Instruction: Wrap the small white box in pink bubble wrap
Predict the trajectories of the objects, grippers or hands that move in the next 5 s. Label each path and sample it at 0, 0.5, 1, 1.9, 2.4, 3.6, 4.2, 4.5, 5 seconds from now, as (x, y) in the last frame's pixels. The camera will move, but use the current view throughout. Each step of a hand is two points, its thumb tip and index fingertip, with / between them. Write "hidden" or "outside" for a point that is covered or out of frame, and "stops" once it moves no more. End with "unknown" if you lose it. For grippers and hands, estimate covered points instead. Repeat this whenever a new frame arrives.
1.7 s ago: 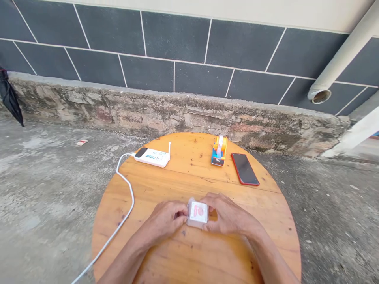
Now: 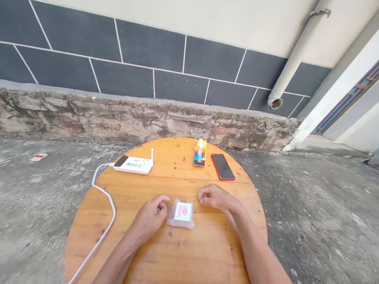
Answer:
small white box with red logo: (183, 213) (183, 213) (183, 213) (183, 213) (184, 212) (183, 217) (184, 221) (184, 220) (184, 218)
pink bubble wrap sheet: (181, 215) (181, 215) (181, 215) (181, 215) (183, 214) (181, 216) (187, 211) (185, 210) (186, 208)
left hand: (164, 208)/(170, 204) (165, 210)/(171, 207) (152, 250)/(159, 236) (151, 252)/(158, 238) (171, 215)/(171, 202) (176, 218)/(176, 203) (175, 229)/(180, 202) (179, 230)/(182, 205) (178, 233)/(178, 204)
right hand: (203, 201)/(201, 203) (205, 246)/(199, 223) (205, 255)/(198, 232) (207, 255)/(201, 238) (207, 235)/(202, 235) (187, 204)/(186, 203) (197, 174)/(195, 182) unknown

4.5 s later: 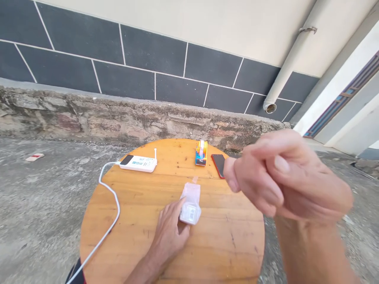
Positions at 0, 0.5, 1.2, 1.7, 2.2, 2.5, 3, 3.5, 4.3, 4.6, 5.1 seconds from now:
small white box with red logo: (189, 213) (190, 211) (190, 218) (183, 218) (191, 214) stops
pink bubble wrap sheet: (190, 205) (191, 203) (191, 205) (190, 204) (192, 210) (193, 209) (192, 207) (189, 204) (188, 217) (189, 224) (184, 219)
left hand: (185, 222)/(188, 200) (185, 225)/(184, 198) (185, 223)/(190, 206) (183, 220)/(188, 220) (164, 208)/(162, 200) (171, 199)/(173, 200) (168, 195)/(169, 190) (167, 195)/(169, 196) (165, 193)/(167, 200) (165, 194)/(168, 197) (166, 194)/(168, 196)
right hand: (266, 148)/(249, 148) (224, 164)/(214, 168) (195, 181)/(197, 186) (195, 194)/(200, 199) (212, 200)/(211, 208) (214, 199)/(213, 206) unknown

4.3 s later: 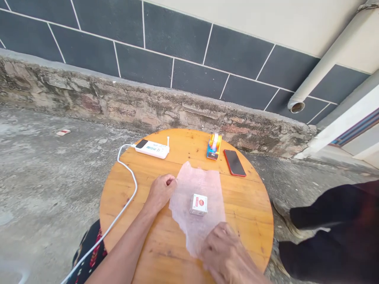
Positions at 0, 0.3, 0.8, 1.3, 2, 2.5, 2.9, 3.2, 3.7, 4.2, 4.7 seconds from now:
small white box with red logo: (200, 204) (200, 204) (200, 204) (198, 204) (246, 203) stops
left hand: (176, 181)/(176, 187) (176, 181)/(178, 185) (176, 182)/(177, 183) (176, 182)/(177, 184) (175, 181)/(176, 183) (173, 178)/(175, 177) (183, 205)/(190, 196) (181, 207)/(188, 197) (181, 208)/(188, 197) (180, 209)/(187, 198) (187, 190)/(191, 186)
right hand: (205, 254)/(204, 260) (233, 250)/(223, 229) (281, 230)/(268, 189) (202, 215)/(200, 192) (245, 218)/(244, 206) (199, 221)/(199, 201) (198, 203)/(194, 188) (212, 202)/(212, 189) (213, 219)/(209, 203) (211, 187)/(210, 178) (196, 186)/(197, 175)

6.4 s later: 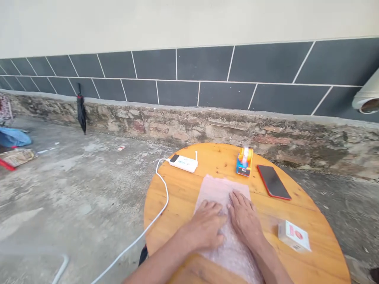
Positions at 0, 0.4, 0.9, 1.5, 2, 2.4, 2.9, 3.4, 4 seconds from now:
small white box with red logo: (294, 237) (294, 237) (294, 237) (294, 237) (292, 237) (230, 222) (223, 219) stops
left hand: (223, 238)/(226, 223) (207, 246)/(212, 223) (207, 245)/(212, 224) (202, 238)/(207, 223) (200, 233)/(207, 227) (198, 231)/(206, 226) (197, 230)/(206, 227) (198, 231)/(206, 228) (210, 256)/(220, 244)
right hand: (231, 205)/(230, 195) (228, 213)/(227, 198) outside (250, 282)/(235, 256) (287, 242)/(290, 223) (230, 229)/(228, 211) (222, 229)/(221, 208) (238, 265)/(232, 251) (238, 263)/(234, 271)

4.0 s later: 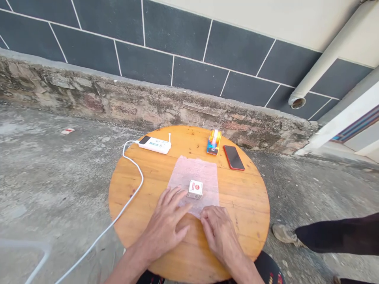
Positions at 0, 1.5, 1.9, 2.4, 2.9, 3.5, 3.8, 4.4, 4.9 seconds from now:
small white box with red logo: (195, 189) (196, 192) (196, 196) (192, 202) (190, 203) (190, 204) (190, 205) (187, 206) (191, 201)
pink bubble wrap sheet: (194, 188) (195, 188) (196, 188) (194, 193) (193, 194) (193, 195) (188, 196) (183, 203) (189, 198)
left hand: (182, 219)/(191, 208) (186, 194)/(190, 197) (188, 192)/(194, 195) (185, 197)/(190, 202) (186, 197)/(186, 200) (187, 204)/(197, 188) (185, 204)/(191, 204) (167, 234)/(177, 240) (171, 222)/(178, 226)
right hand: (205, 218)/(201, 225) (202, 196)/(198, 185) (212, 187)/(201, 181) (210, 189)/(198, 185) (208, 214)/(202, 191) (206, 204)/(201, 189) (213, 187)/(205, 184) (195, 214)/(184, 199) (193, 211)/(188, 194)

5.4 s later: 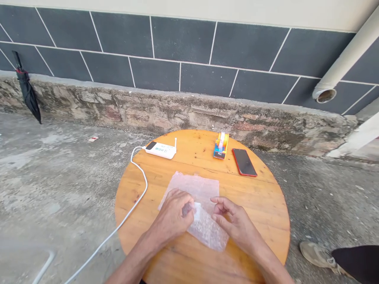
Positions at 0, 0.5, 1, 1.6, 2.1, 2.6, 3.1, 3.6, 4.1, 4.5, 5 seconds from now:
small white box with red logo: (194, 212) (193, 225) (192, 226) (191, 230) (196, 225) (197, 227) (195, 227) (194, 228) (194, 229) (191, 229) (190, 234)
pink bubble wrap sheet: (195, 207) (196, 214) (195, 216) (199, 223) (195, 220) (196, 221) (192, 218) (193, 220) (193, 218) (190, 219) (192, 226)
left hand: (189, 211)/(193, 212) (187, 215)/(192, 218) (180, 218)/(184, 219) (178, 216)/(184, 209) (188, 244)/(201, 237) (191, 245)/(204, 238) (195, 244)/(205, 236) (190, 252)/(203, 244) (183, 254)/(197, 243) (183, 259)/(195, 248) (186, 254)/(193, 243)
right hand: (214, 217)/(211, 202) (214, 225)/(210, 212) (205, 228)/(203, 206) (211, 231)/(208, 217) (215, 234)/(210, 221) (232, 210)/(227, 207) (217, 256)/(207, 239) (220, 239)/(220, 219) (219, 227)/(215, 212) (196, 222)/(194, 208) (205, 217)/(200, 206)

